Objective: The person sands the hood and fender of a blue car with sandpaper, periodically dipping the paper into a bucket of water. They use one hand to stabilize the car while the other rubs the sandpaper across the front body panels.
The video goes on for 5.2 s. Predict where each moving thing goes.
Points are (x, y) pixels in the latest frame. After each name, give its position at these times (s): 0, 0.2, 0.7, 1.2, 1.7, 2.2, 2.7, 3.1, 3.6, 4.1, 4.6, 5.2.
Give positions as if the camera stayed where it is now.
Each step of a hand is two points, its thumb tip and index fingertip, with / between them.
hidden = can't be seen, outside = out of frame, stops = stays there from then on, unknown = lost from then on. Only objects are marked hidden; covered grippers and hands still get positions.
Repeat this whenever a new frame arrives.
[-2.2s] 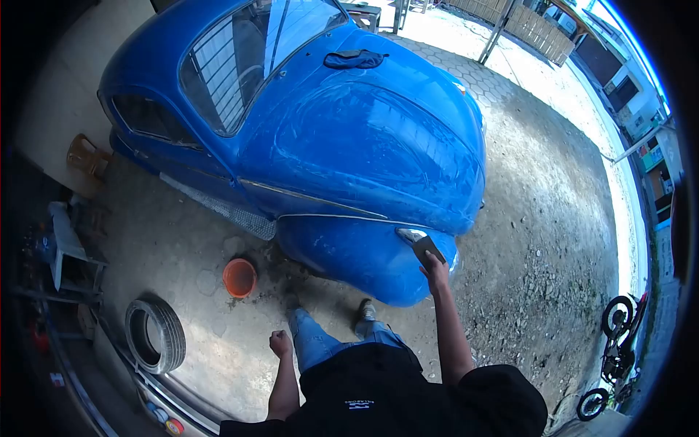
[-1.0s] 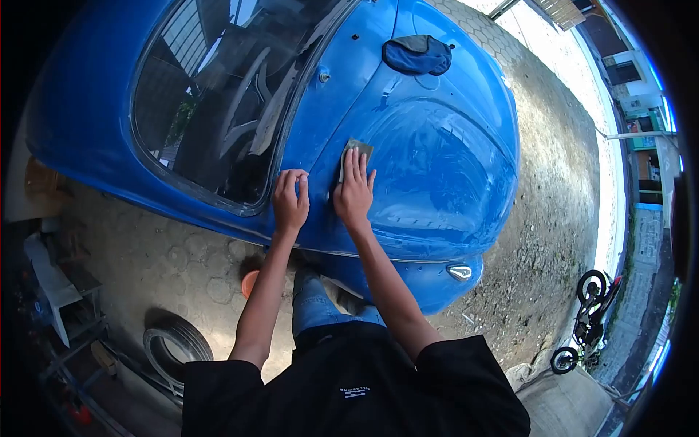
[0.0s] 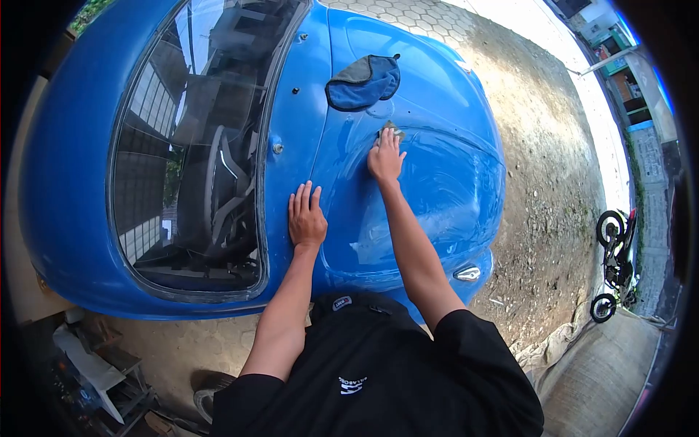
grey-brown folded sandpaper: (391, 133) (343, 187) (342, 151) (339, 162) (347, 174) (335, 184) (366, 182) (465, 243) (436, 257) (435, 230) (454, 215) (394, 180)
left hand: (316, 205)/(318, 186) (316, 204)/(318, 185) (317, 205)/(319, 186) (316, 204)/(318, 187) (317, 204)/(319, 191) (318, 204)/(320, 192) (318, 203)/(320, 193) (318, 202)/(319, 194) (321, 198)/(319, 188) (343, 179)/(350, 161) stops
right hand: (374, 149)/(384, 131) (345, 205)/(342, 178) (345, 167)/(343, 146) (350, 176)/(345, 156) (359, 193)/(346, 168) (357, 192)/(341, 173) (374, 204)/(367, 179) (451, 247)/(463, 239) (419, 273)/(429, 259) (412, 246)/(424, 227) (437, 226)/(448, 215) (394, 202)/(396, 178)

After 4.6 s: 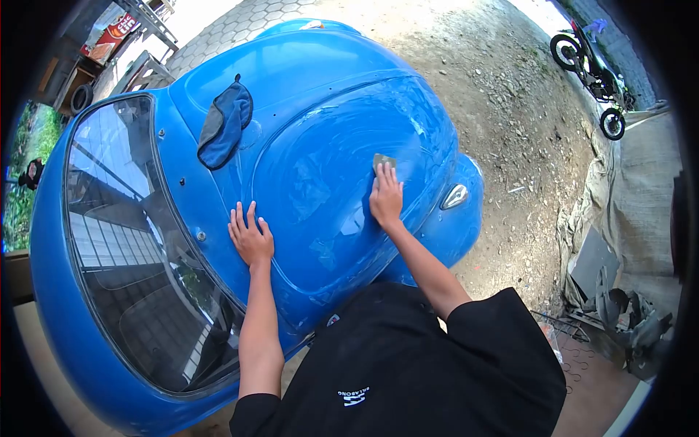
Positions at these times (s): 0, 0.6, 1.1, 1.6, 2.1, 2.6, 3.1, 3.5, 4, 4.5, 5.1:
grey-brown folded sandpaper: (384, 165) (300, 185) (312, 166) (291, 195) (295, 190) (292, 191) (272, 154) (329, 235) (281, 121) (250, 215) (228, 173)
right hand: (376, 188)/(379, 170) (316, 203)/(299, 182) (321, 185)/(309, 162) (299, 217)/(284, 196) (297, 212)/(288, 189) (299, 215)/(288, 193) (275, 180)/(267, 161) (348, 251)/(323, 234) (273, 139)/(276, 123) (263, 231)/(250, 219) (240, 186)/(227, 180)

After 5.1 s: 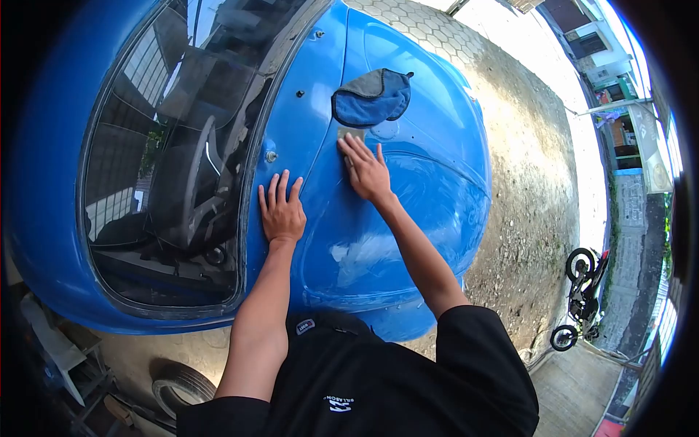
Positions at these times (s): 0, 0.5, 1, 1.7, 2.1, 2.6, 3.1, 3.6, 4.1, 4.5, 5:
grey-brown folded sandpaper: (351, 140) (354, 129) (342, 118) (351, 118) (365, 151) (397, 136) (398, 136) (398, 138) (398, 140) (365, 145) (344, 114)
right hand: (349, 161)/(343, 142) (341, 143)/(339, 124) (338, 143)/(330, 122) (341, 143)/(339, 119) (374, 168)/(370, 146) (388, 151)/(392, 134) (384, 146)/(392, 133) unknown

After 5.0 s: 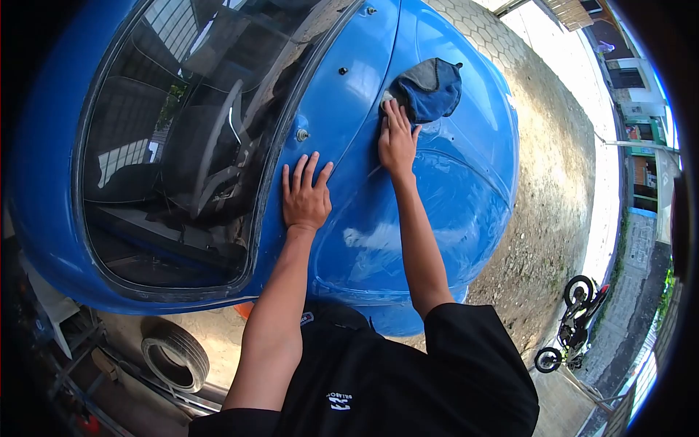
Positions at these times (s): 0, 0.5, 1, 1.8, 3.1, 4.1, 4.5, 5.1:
grey-brown folded sandpaper: (389, 103) (338, 127) (351, 127) (425, 133) (344, 207) (389, 157) (402, 154) (344, 209)
right hand: (377, 125)/(379, 104) (350, 149)/(343, 125) (355, 154)/(350, 130) (393, 156)/(395, 134) (339, 234)/(336, 208) (370, 168)/(386, 151) (376, 162)/(391, 149) (336, 233)/(343, 211)

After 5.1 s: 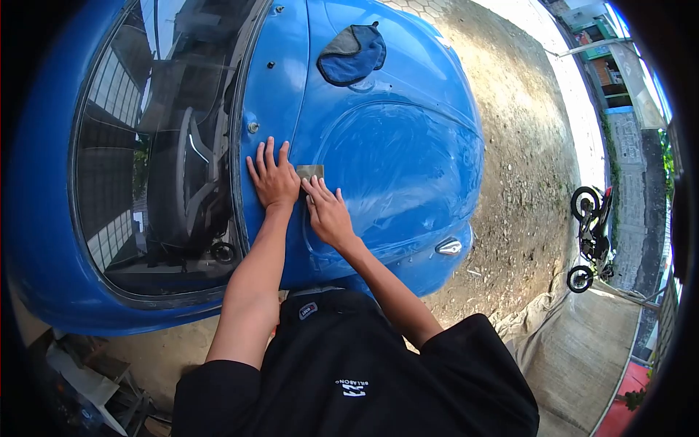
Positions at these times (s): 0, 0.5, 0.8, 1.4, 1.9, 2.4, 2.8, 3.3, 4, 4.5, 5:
grey-brown folded sandpaper: (310, 177) (307, 248) (322, 264) (305, 267) (288, 219) (309, 125) (291, 235) (329, 112) (325, 86) (297, 219) (333, 158)
left hand: (285, 163)/(285, 143) (282, 172)/(284, 153) (282, 235)/(280, 216) (282, 300)/(280, 286) (277, 249)/(278, 233) (265, 201)/(263, 179) stops
right hand: (311, 200)/(310, 179) (313, 273)/(305, 252) (328, 285)/(319, 268) (311, 290)/(301, 272) (283, 250)/(282, 224) (296, 148)/(302, 126) (286, 263)/(283, 237) (314, 132)/(321, 114) (313, 107)/(319, 89) (302, 247)/(292, 223) (328, 186)/(328, 163)

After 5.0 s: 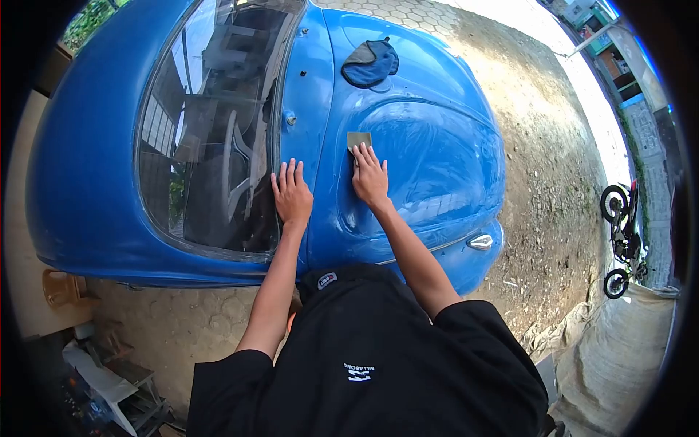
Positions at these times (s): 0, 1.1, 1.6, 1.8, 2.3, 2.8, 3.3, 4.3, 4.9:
grey-brown folded sandpaper: (359, 143) (411, 212) (373, 224) (343, 207) (356, 223) (354, 222) (355, 223) (380, 228) (386, 229)
right hand: (357, 168)/(356, 149) (412, 236)/(408, 219) (371, 244)/(365, 231) (342, 221)/(341, 214) (356, 234)/(359, 230) (354, 232)/(363, 226) (356, 232)/(368, 228) (380, 236)/(392, 228) (391, 236)/(405, 232)

